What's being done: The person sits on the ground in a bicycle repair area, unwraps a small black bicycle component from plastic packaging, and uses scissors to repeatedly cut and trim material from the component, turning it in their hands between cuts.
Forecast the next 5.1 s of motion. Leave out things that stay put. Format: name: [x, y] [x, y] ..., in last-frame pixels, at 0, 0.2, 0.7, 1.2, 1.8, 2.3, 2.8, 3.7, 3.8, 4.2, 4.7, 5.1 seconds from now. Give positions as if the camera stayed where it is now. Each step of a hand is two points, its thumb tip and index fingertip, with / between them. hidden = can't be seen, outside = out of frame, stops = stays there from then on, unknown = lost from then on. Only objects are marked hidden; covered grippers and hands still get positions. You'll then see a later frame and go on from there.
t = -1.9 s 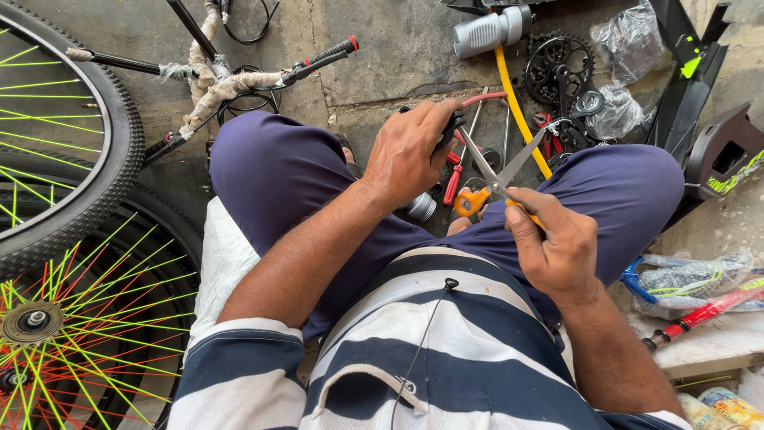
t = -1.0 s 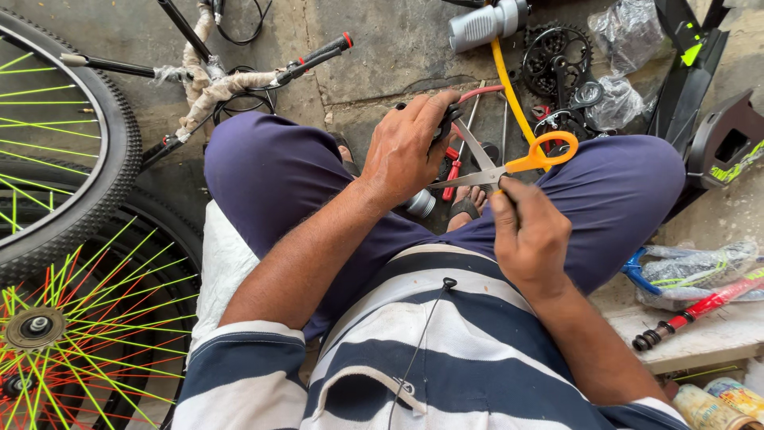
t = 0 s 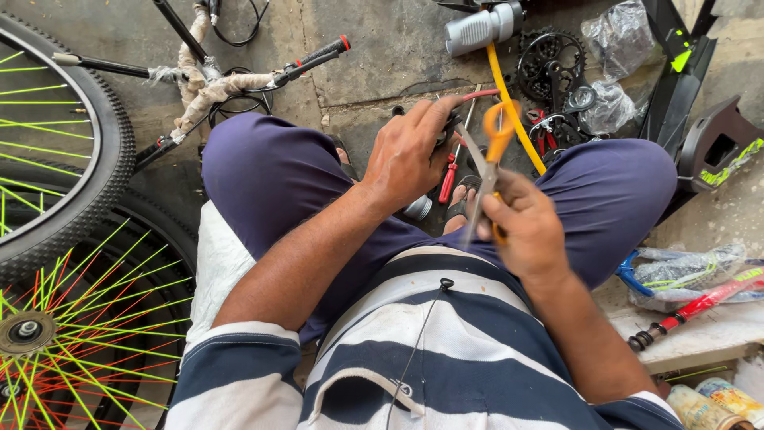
orange-handled scissors: [491, 173] [487, 176] [514, 171] [535, 159] [588, 164] [552, 173] [555, 166] [561, 178] stops
black plastic clamp bracket: [449, 127] [446, 128] [437, 114] [434, 119] [448, 125] [452, 131] [457, 138] [450, 158] [452, 159] [459, 158] [464, 162] [462, 151]
left hand: [453, 143]/[457, 100] [454, 129]/[454, 89] [464, 139]/[448, 71] [455, 144]/[453, 94] [423, 118]/[435, 63] [431, 147]/[452, 66] [430, 151]/[467, 73] [449, 150]/[477, 87] [449, 145]/[478, 88] [443, 163]/[485, 89] [471, 185]/[482, 151] [470, 173]/[476, 128]
right hand: [497, 193]/[490, 168] [509, 199]/[476, 182] [512, 187]/[526, 161] [534, 186]/[537, 156] [538, 182]/[550, 166] [527, 179]/[537, 168] [563, 170]/[553, 155] [576, 187]/[564, 170] [579, 186]/[571, 170] [581, 188]/[561, 166] [594, 183]/[561, 162] [571, 185]/[567, 172]

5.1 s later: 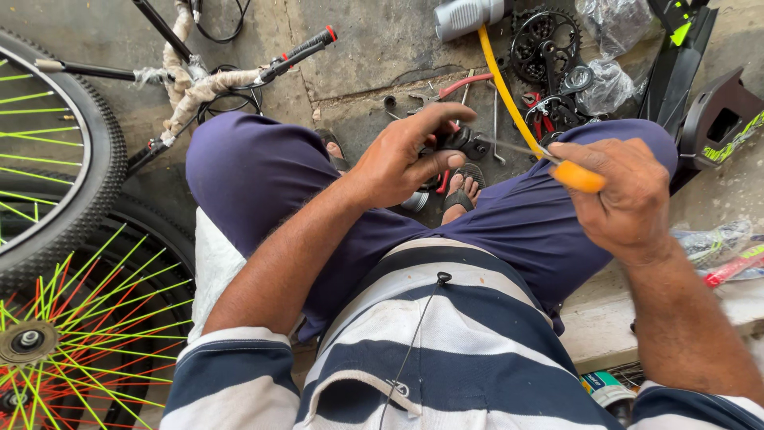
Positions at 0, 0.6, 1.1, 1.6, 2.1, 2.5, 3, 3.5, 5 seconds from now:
orange-handled scissors: [556, 164] [522, 137] [518, 150] [517, 165] [494, 191] [510, 193] [531, 187] [516, 185] [513, 192]
black plastic clamp bracket: [452, 140] [430, 136] [434, 129] [431, 125] [427, 125] [409, 125] [409, 143] [430, 147] [459, 147]
left hand: [461, 162]/[466, 115] [451, 153]/[446, 115] [448, 147]/[440, 110] [444, 140]/[440, 108] [433, 134]/[427, 108] [397, 129]/[412, 92] [395, 146]/[412, 110] [427, 165]/[436, 130] [463, 176]/[475, 117]
right hand: [566, 169]/[561, 156] [502, 145]/[508, 138] [505, 156]/[503, 149] [506, 171]/[503, 163] [489, 199]/[490, 182] [508, 204]/[513, 171] [556, 200]/[526, 176] [530, 199]/[511, 170] [516, 205]/[506, 206]

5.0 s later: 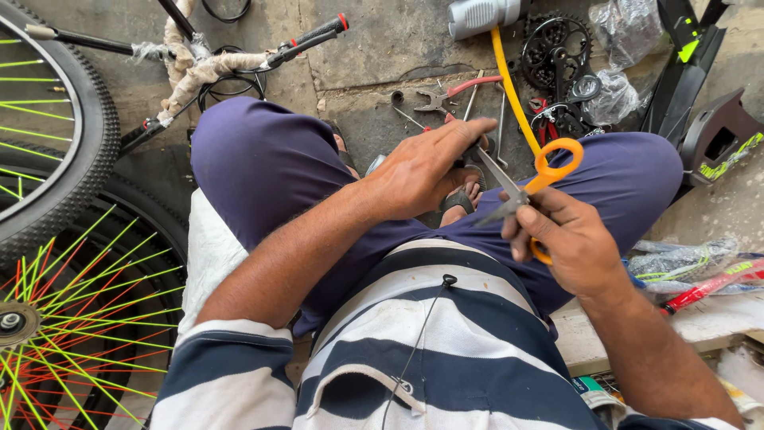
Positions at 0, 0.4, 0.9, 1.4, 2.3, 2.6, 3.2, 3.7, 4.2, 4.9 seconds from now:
orange-handled scissors: [521, 198] [518, 195] [525, 197] [527, 192] [527, 217] [541, 218] [517, 215] [528, 210] [492, 202] [565, 79]
black plastic clamp bracket: [472, 150] [482, 152] [479, 154] [474, 153] [476, 175] [474, 174] [472, 169] [456, 133] [437, 130] [459, 102]
left hand: [473, 180]/[492, 121] [477, 181]/[496, 124] [476, 185]/[498, 124] [479, 184]/[497, 122] [478, 201]/[513, 147] [481, 201]/[514, 147] [476, 196]/[505, 136] [453, 150]/[476, 85] [464, 156]/[466, 80] [460, 99]/[450, 92]
right hand: [523, 212]/[513, 213] [524, 201]/[503, 203] [522, 217]/[536, 193] [536, 219]/[540, 199] [535, 233]/[548, 214] [529, 225]/[534, 215] [535, 235]/[523, 219] [554, 233]/[543, 218] [513, 230]/[508, 215] [573, 95]/[580, 86]

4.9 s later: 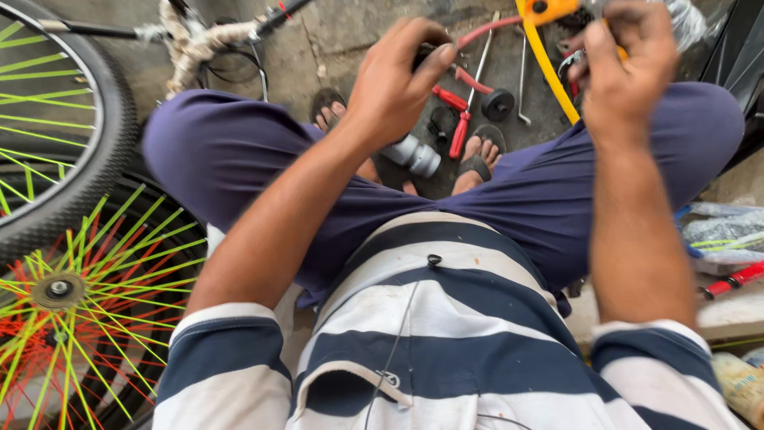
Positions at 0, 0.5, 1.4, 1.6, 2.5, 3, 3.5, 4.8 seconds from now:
orange-handled scissors: [585, 12] [567, 34] [549, 44] [572, 17] [535, 36] [540, 30] [553, 9] [532, 124]
black plastic clamp bracket: [427, 56] [440, 69] [479, 85] stops
black plastic clamp bracket: [441, 123] [441, 123] [456, 84] [481, 40] [493, 48] [499, 44] [476, 10] [444, 39]
left hand: [446, 51]/[438, 44] [449, 71]/[435, 63] [469, 99]/[461, 74] [492, 51]/[477, 15] [496, 15]/[503, 21] [474, 35]/outside [494, 26]/outside [463, 35]/outside
right hand: [594, 31]/[604, 18] [595, 19]/[592, 21] [569, 34]/[576, 29] [558, 31]/[575, 19] [517, 81]/[536, 45] [515, 69]/[539, 31] [556, 11]/[554, 8] [545, 141]/[534, 122]

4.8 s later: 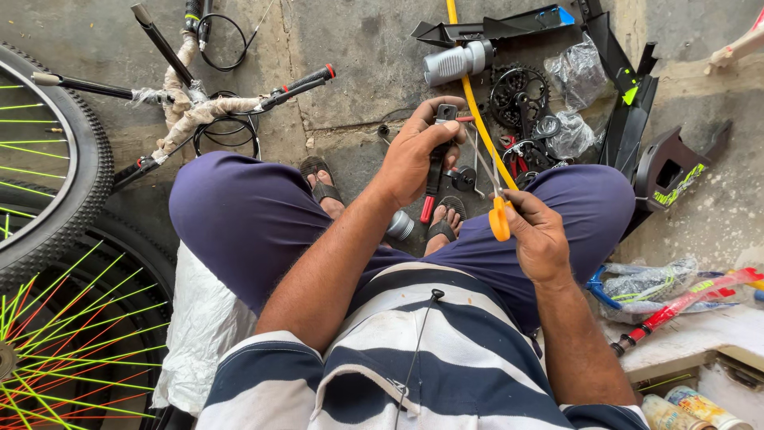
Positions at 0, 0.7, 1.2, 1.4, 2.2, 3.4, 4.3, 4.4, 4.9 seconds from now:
orange-handled scissors: [498, 195] [514, 195] [516, 193] [517, 191] [518, 192] [526, 188] [564, 166] [563, 168] [577, 178]
black plastic clamp bracket: [444, 127] [450, 149] [453, 129] [456, 133] [456, 131] [479, 146] [515, 175] [516, 176] [512, 185]
left hand: [454, 125]/[462, 101] [448, 138]/[486, 119] [473, 142]/[469, 101] [465, 157]/[448, 89] [472, 150]/[440, 94] [493, 167]/[473, 140] [490, 192]/[492, 184] [490, 196]/[494, 186] [510, 205]/[496, 181]
right hand: [509, 208]/[498, 193] [526, 211]/[511, 198] [525, 211]/[510, 198] [527, 210]/[512, 196] [528, 209]/[514, 196] [534, 209]/[522, 194] [538, 183]/[548, 181] [531, 183]/[547, 181] [537, 185]/[558, 182]

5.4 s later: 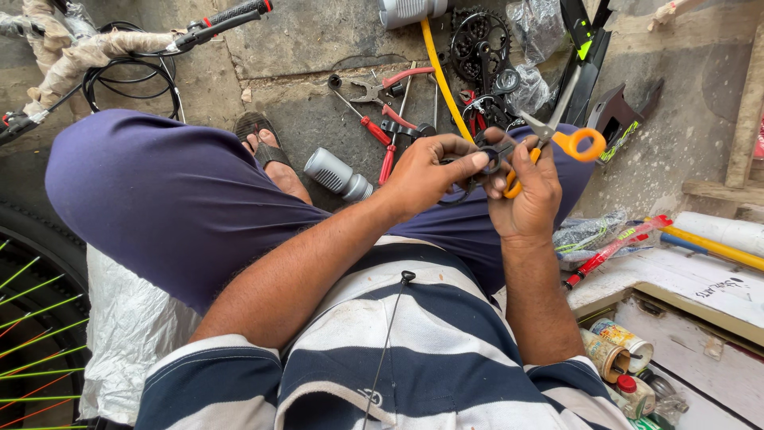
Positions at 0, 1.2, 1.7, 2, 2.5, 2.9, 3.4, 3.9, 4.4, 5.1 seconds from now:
orange-handled scissors: [547, 134] [553, 140] [550, 142] [546, 142] [482, 175] [433, 216] [413, 208] [410, 207] [422, 204] [412, 205]
black plastic clamp bracket: [489, 159] [491, 163] [492, 161] [481, 159] [362, 168] [337, 193] [344, 192] [348, 191] [336, 184] [342, 188]
left hand: [482, 159]/[480, 159] [481, 165]/[493, 169] [483, 169]/[490, 159] [479, 177]/[477, 146] [374, 170]/[379, 141] [362, 206]/[354, 182] [368, 194]/[360, 189] [370, 191]/[361, 188] [364, 186]/[355, 184] [367, 185]/[356, 187]
right hand: [524, 150]/[529, 147] [519, 155]/[530, 149] [517, 156]/[528, 148] [514, 152]/[522, 148] [482, 188]/[475, 178] [455, 237]/[435, 205] [451, 221]/[413, 192] [445, 224]/[412, 194] [440, 218]/[421, 192] [441, 219]/[414, 193]

